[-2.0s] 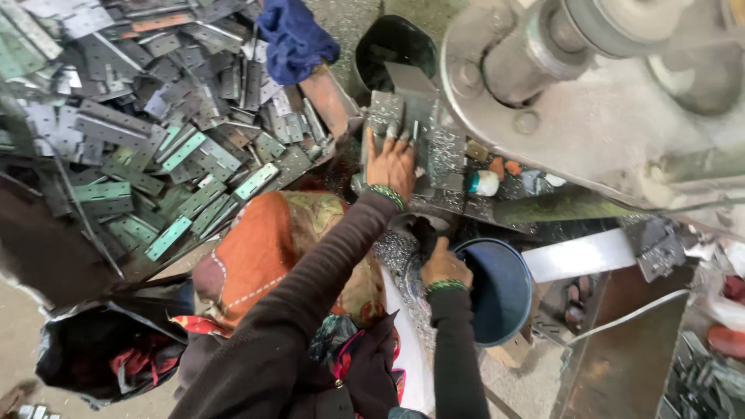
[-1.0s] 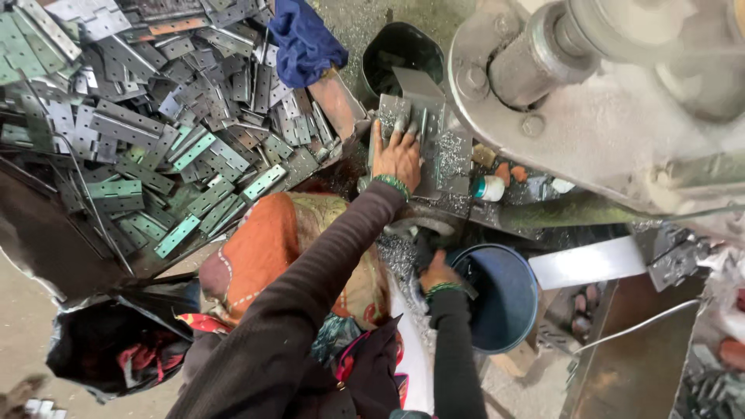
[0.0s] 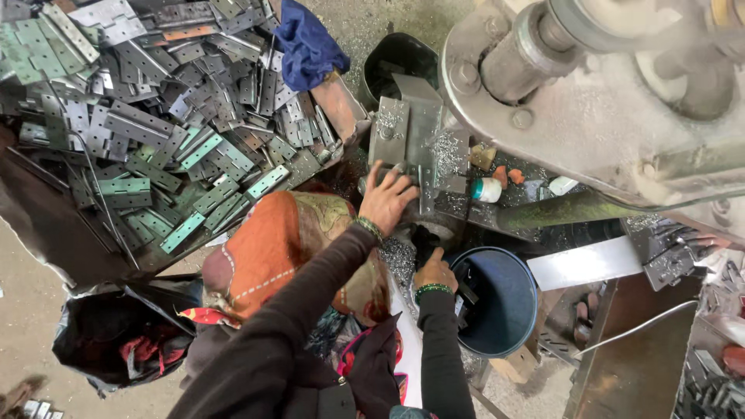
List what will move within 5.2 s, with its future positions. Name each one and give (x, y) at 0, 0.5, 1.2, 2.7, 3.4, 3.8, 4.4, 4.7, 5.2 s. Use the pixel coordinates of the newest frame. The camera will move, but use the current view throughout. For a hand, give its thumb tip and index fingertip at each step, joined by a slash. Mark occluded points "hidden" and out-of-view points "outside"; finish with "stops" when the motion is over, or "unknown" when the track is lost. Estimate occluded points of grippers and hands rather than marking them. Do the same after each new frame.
steel hinge: (402, 180) (418, 168) (418, 163) (419, 136) (422, 126) (424, 117) hidden hidden hidden
drill press lever wrapped in dark cloth: (424, 247) (424, 244) (418, 253) (430, 245) (422, 251) (427, 250) (434, 250) (439, 252) (434, 248)
left hand: (401, 202)/(415, 192) (432, 198)/(425, 180) (420, 185)/(412, 157) (414, 170)/(415, 150) (420, 156)/(416, 135) (416, 152)/(419, 139) (254, 155)/(249, 145) (209, 146)/(198, 132) (212, 179)/(203, 168)
right hand: (423, 272)/(440, 253) (416, 265)/(439, 249) (413, 271)/(435, 253) (435, 274)/(457, 249) (419, 274)/(437, 258) (425, 273)/(443, 255) (430, 267)/(448, 251) (433, 268)/(450, 251) (426, 265)/(444, 250)

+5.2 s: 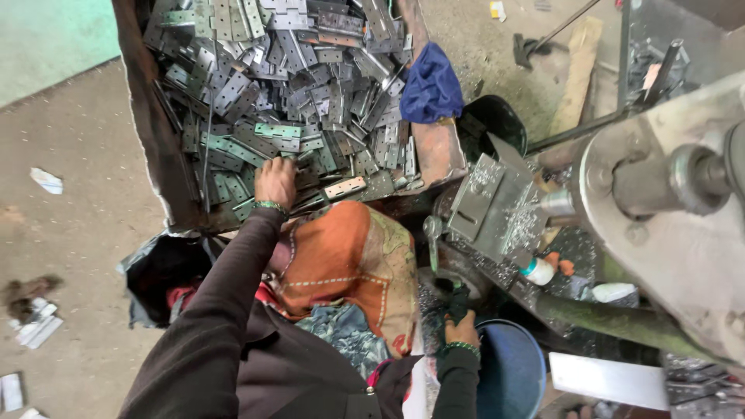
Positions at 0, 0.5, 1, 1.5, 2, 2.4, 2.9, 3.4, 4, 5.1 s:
steel hinge: hidden hidden hidden hidden (276, 158) (306, 164) (382, 193) (455, 210) (450, 223) hidden
drill press lever wrapped in dark cloth: (459, 303) (457, 305) (455, 300) (456, 304) (455, 299) (455, 301) (458, 299) (460, 304) (505, 313) (505, 313)
left hand: (298, 166)/(294, 154) (283, 178)/(266, 170) (283, 177)/(263, 170) (277, 180)/(263, 174) (279, 169)/(261, 157) (309, 185)/(301, 172) (370, 211)/(377, 189) (439, 242)/(455, 221) (380, 196)/(393, 175) (391, 224)/(402, 209)
right hand: (446, 316)/(468, 308) (444, 319)/(464, 310) (440, 310)/(463, 305) (442, 315)/(466, 308) (441, 311)/(462, 306) (440, 313)/(460, 309) (432, 303)/(454, 299) (432, 307)/(453, 297) (445, 267)/(444, 257) (569, 322)/(549, 315)

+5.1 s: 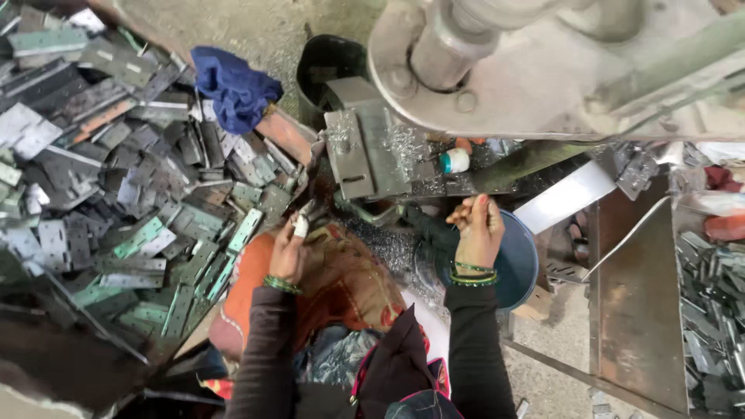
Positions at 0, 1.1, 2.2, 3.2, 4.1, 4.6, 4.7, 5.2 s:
steel hinge: hidden hidden (380, 168) (371, 149) (365, 135) (364, 124) stops
drill press lever wrapped in dark cloth: (433, 230) (430, 242) (414, 241) (417, 231) (407, 246) (407, 241) (411, 237) (404, 242)
left hand: (305, 224)/(305, 203) (179, 250)/(95, 251) (391, 206)/(386, 171) (375, 181)/(369, 156) (370, 168)/(364, 146) (367, 150)/(365, 123) stops
right hand: (488, 192)/(471, 197) (436, 255)/(451, 239) (412, 260)/(427, 239) (424, 257)/(434, 240) (408, 262)/(420, 237) (409, 260)/(420, 235) (413, 254)/(423, 232) (405, 258)/(416, 233)

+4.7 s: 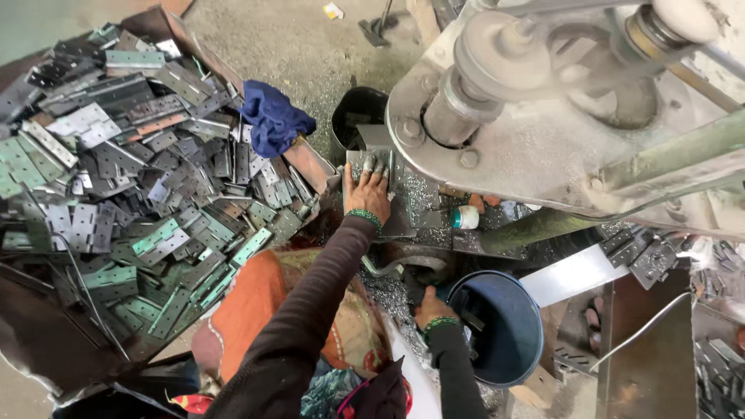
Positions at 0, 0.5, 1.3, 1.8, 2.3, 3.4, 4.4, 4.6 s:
steel hinge: (387, 169) (384, 172) (395, 210) (388, 205) (388, 198) (387, 176) hidden hidden
drill press lever wrapped in dark cloth: (416, 287) (409, 291) (412, 284) (416, 276) (419, 283) (418, 281) (452, 287) (452, 287)
left hand: (387, 191)/(387, 168) (385, 192)/(384, 171) (397, 222)/(392, 207) (393, 230)/(383, 202) (391, 229)/(385, 204) (385, 216)/(381, 195) (325, 231)/(335, 199) (319, 237)/(324, 210)
right hand: (416, 306)/(430, 285) (407, 308)/(423, 285) (412, 305)/(426, 285) (423, 302)/(434, 287) (422, 309)/(436, 286) (421, 308)/(435, 282) (515, 312)/(546, 318) (626, 391)/(680, 415)

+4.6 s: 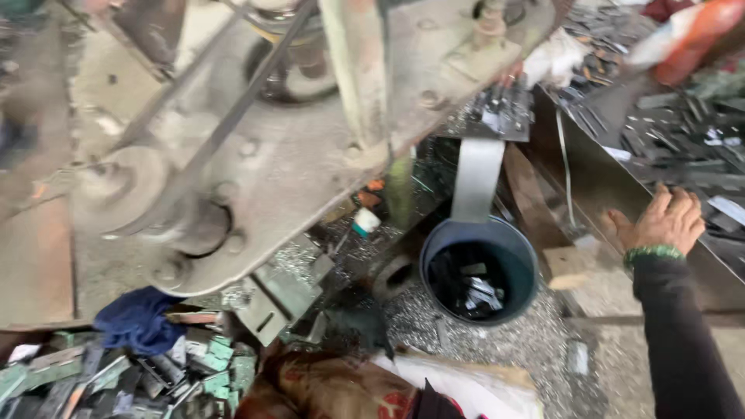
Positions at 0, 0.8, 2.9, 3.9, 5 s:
left hand: (272, 358)/(258, 333) (296, 413)/(295, 384) (276, 404)/(280, 379) (291, 390)/(292, 366) (320, 364)/(317, 344)
right hand: (611, 214)/(661, 193) (633, 234)/(691, 252) unknown

